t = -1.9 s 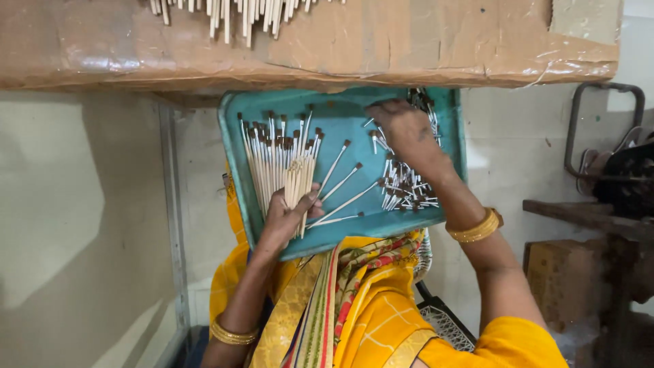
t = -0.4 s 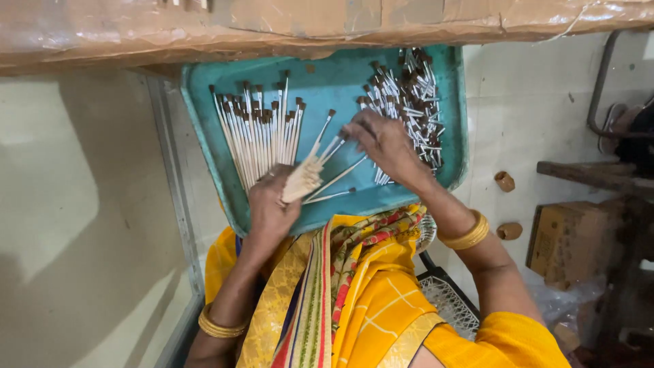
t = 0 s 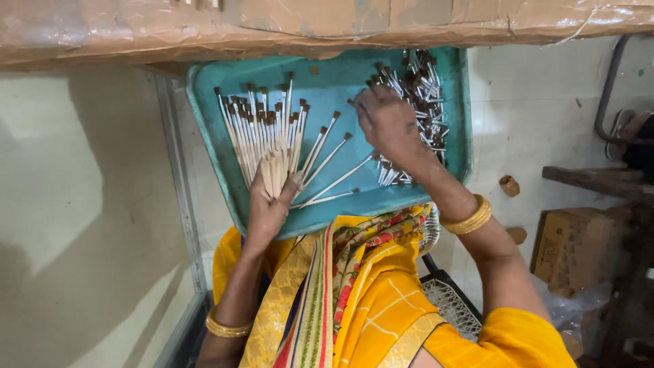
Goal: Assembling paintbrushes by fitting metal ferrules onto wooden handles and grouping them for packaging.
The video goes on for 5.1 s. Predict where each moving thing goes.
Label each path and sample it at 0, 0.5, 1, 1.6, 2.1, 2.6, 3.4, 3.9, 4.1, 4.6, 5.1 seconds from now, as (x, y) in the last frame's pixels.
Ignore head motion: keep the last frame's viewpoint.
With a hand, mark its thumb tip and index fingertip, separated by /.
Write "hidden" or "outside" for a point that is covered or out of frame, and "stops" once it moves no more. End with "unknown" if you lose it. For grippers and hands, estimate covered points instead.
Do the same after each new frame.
bundle of wooden handles: (274, 178) (292, 176) (289, 187) (271, 181) (269, 179) (291, 182) (263, 179) (286, 175) (289, 173) (277, 184) (279, 169)
wooden-handled paintbrush: hidden hidden hidden hidden (305, 161) (335, 161) (319, 167) hidden hidden hidden hidden
left hand: (298, 176)/(290, 157) (318, 176)/(324, 163) (297, 188)/(298, 174) (288, 181)/(293, 173) (298, 180)/(300, 168) (310, 183)/(320, 173) (284, 178)/(276, 159) (311, 176)/(318, 164) (318, 177)/(322, 166) (295, 188)/(296, 177) (309, 170)/(312, 157)
right hand: (361, 112)/(358, 102) (355, 122)/(356, 123) (362, 122)/(363, 117) (373, 109)/(371, 102) (356, 106)/(359, 99) (358, 123)/(360, 128) (366, 103)/(360, 86) (357, 114)/(355, 118) (353, 124)/(354, 127) (363, 85)/(369, 76) (361, 87)/(363, 75)

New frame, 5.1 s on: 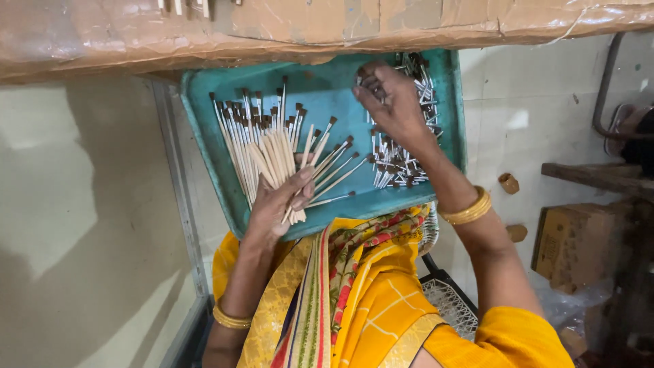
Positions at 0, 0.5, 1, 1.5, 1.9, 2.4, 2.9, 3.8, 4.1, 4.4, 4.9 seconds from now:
bundle of wooden handles: (279, 172) (292, 173) (292, 182) (279, 170) (289, 174) (320, 188) (278, 176) (297, 166) (306, 169) (313, 177) (270, 169)
wooden-handled paintbrush: (318, 152) (334, 154) hidden hidden hidden hidden hidden hidden hidden hidden hidden
wooden-handled paintbrush: hidden hidden hidden (317, 148) (330, 151) (334, 156) (327, 139) hidden hidden hidden hidden
wooden-handled paintbrush: hidden hidden hidden hidden hidden hidden hidden (339, 144) (345, 148) (338, 137) (332, 161)
left hand: (308, 172)/(311, 159) (320, 172)/(324, 162) (292, 184)/(298, 174) (306, 172)/(311, 156) (313, 174)/(320, 160) (316, 186)/(321, 167) (294, 179)/(297, 168) (325, 170)/(329, 159) (333, 176)/(335, 163) (307, 180)/(311, 163) (298, 172)/(301, 160)
right hand: (359, 90)/(361, 78) (353, 121)/(354, 123) (370, 113)/(366, 100) (369, 91)/(370, 92) (359, 110)/(359, 112) (347, 134)/(350, 138) (376, 87)/(376, 74) (367, 114)/(367, 119) (359, 129)/(360, 131) (344, 116)/(348, 115) (335, 99)/(335, 98)

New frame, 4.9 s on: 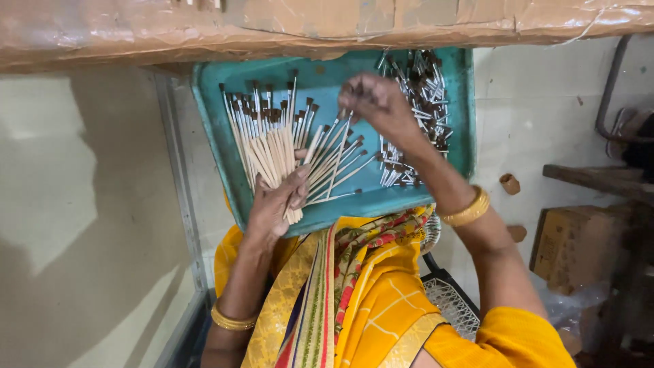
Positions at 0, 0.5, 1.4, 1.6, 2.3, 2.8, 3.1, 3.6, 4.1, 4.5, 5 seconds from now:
bundle of wooden handles: (276, 169) (295, 167) (289, 171) (296, 172) (294, 174) (344, 181) (321, 177) (303, 175) (311, 182) (262, 168) (273, 170)
wooden-handled paintbrush: (313, 147) (336, 151) hidden hidden hidden hidden hidden hidden hidden hidden hidden
wooden-handled paintbrush: hidden hidden hidden hidden hidden hidden hidden (344, 156) (329, 149) hidden hidden
left hand: (304, 172)/(307, 160) (323, 176)/(324, 162) (315, 172)/(322, 160) (321, 174)/(329, 161) (321, 177)/(326, 167) (329, 188)/(341, 166) (305, 188)/(316, 165) (327, 177)/(335, 162) (309, 182)/(313, 165) (275, 168)/(276, 148) (273, 177)/(273, 157)
right hand: (343, 99)/(343, 99) (351, 126)/(355, 127) (363, 107)/(361, 106) (361, 124)/(360, 124) (354, 135)/(356, 135) (392, 95)/(379, 79) (388, 81)/(383, 65) (373, 121)/(373, 122) (339, 132)/(342, 131) (300, 214)/(289, 193) (353, 149)/(341, 138)

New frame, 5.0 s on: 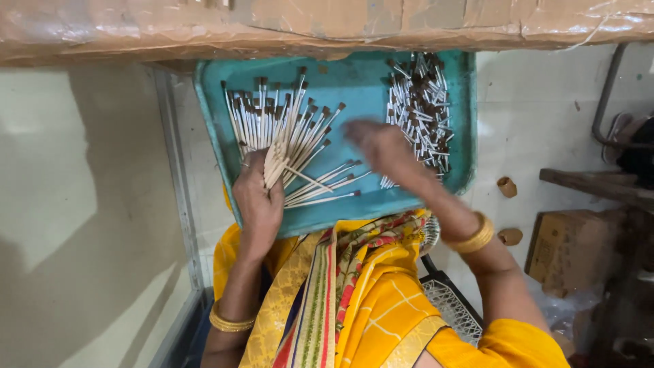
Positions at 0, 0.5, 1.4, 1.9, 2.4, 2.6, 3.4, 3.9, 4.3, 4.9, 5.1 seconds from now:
bundle of wooden handles: (274, 166) (282, 171) (319, 172) (328, 175) (272, 172) (280, 167) (318, 175) (290, 166) (314, 159) (305, 170) (307, 171)
wooden-handled paintbrush: hidden hidden (343, 151) (345, 145) (321, 166) (321, 166) hidden hidden hidden hidden hidden
wooden-handled paintbrush: hidden hidden hidden hidden hidden hidden hidden (349, 143) (386, 135) (383, 144) (378, 142)
left hand: (274, 173)/(275, 152) (305, 172)/(310, 156) (332, 170)/(337, 158) (329, 178)/(337, 160) (290, 179)/(293, 170) (295, 174)/(302, 161) (317, 178)/(321, 161) (315, 171)/(317, 154) (336, 164)/(344, 152) (331, 175)/(338, 163) (335, 176)/(338, 165)
right hand: (355, 145)/(343, 135) (395, 74)/(397, 61) (359, 128)/(362, 129) (357, 126)/(362, 128) (411, 65)/(412, 38) (420, 56)/(422, 35) (365, 111)/(366, 114) (416, 53)/(418, 43) (385, 106)/(385, 111) (370, 132)/(369, 130) (364, 131)/(367, 130)

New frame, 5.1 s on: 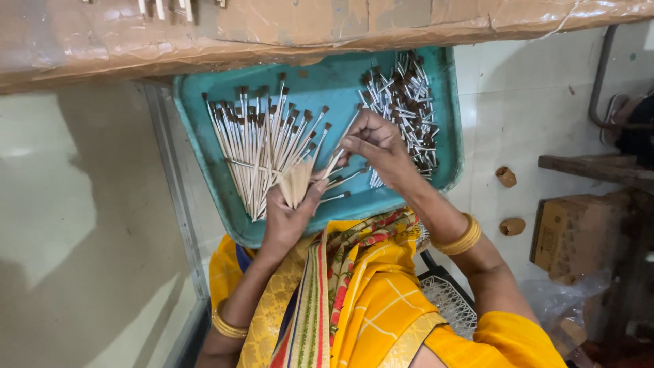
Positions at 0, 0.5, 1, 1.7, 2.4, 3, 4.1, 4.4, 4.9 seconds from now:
bundle of wooden handles: (294, 184) (270, 183) (339, 157) (293, 164) (312, 176) (297, 166) (283, 171) (297, 166) (309, 177)
wooden-handled paintbrush: (335, 160) (306, 100) stops
wooden-handled paintbrush: hidden hidden hidden hidden hidden (337, 150) (335, 164) stops
wooden-handled paintbrush: hidden hidden hidden hidden hidden hidden (315, 153) (336, 152) (336, 143)
left hand: (322, 187)/(324, 176) (284, 196)/(286, 180) (331, 176)/(334, 158) (316, 171)/(323, 156) (309, 180)/(310, 170) (323, 174)/(330, 157) (307, 176)/(311, 162) (320, 172)/(330, 160) (301, 183)/(306, 171)
right hand: (347, 140)/(350, 139) (380, 87)/(381, 84) (362, 107)/(367, 97) (366, 110)/(362, 112) (358, 100)/(358, 85) (364, 112)/(361, 110) (374, 70)/(377, 59) (360, 111)/(360, 115) (352, 120)/(352, 119)

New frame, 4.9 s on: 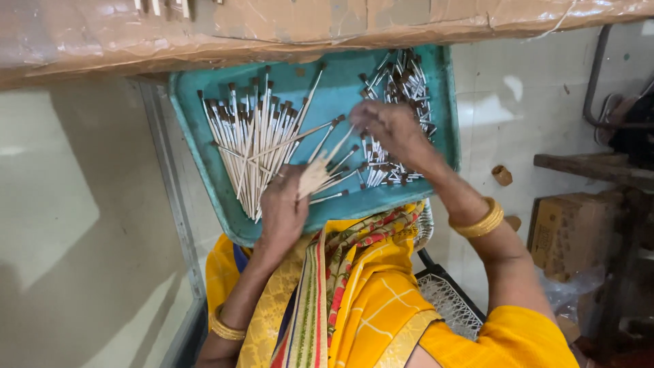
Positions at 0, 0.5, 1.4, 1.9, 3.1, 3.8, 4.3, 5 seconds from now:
bundle of wooden handles: (311, 179) (277, 176) (282, 178) (287, 171) (303, 176) (284, 173) (289, 173) (300, 178)
wooden-handled paintbrush: hidden (312, 153) (327, 149) hidden hidden hidden hidden hidden
wooden-handled paintbrush: hidden hidden hidden (327, 154) (334, 143) hidden hidden hidden
wooden-handled paintbrush: hidden hidden hidden hidden hidden (305, 160) (328, 154) (326, 148)
left hand: (303, 185)/(308, 173) (305, 174)/(310, 159) (294, 186)/(297, 176) (310, 178)/(317, 164) (293, 185)/(292, 167) (303, 179)/(301, 160) (313, 177)/(320, 161) (293, 182)/(297, 162)
right hand: (355, 122)/(355, 121) (363, 95)/(366, 91) (390, 84)/(383, 66) (358, 110)/(356, 110) (364, 106)/(364, 95) (376, 91)/(367, 80) (352, 108)/(352, 111) (352, 101)/(353, 88)

